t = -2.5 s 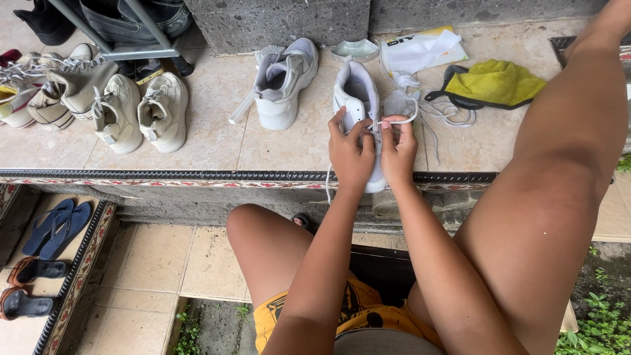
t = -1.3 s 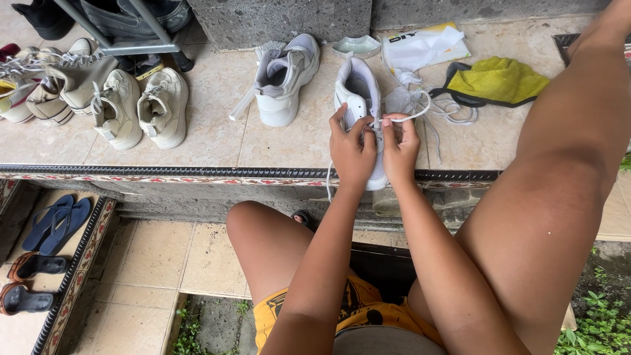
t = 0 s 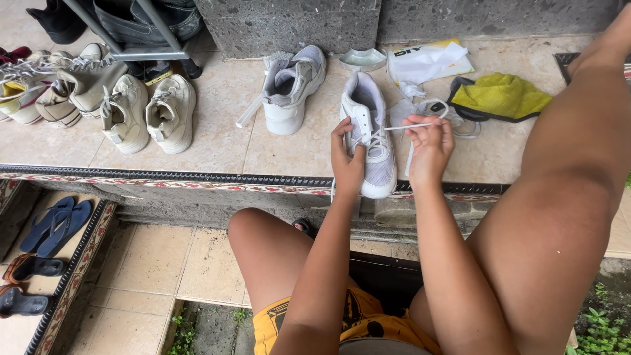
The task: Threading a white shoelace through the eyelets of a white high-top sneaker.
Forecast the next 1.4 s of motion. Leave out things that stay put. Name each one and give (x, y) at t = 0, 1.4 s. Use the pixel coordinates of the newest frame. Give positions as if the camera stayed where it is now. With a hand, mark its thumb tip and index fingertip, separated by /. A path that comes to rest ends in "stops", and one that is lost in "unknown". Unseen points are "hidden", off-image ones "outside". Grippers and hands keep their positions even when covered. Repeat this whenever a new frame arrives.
left hand: (359, 148)/(354, 129) (375, 129)/(351, 120)
right hand: (439, 120)/(427, 121) (415, 119)/(408, 121)

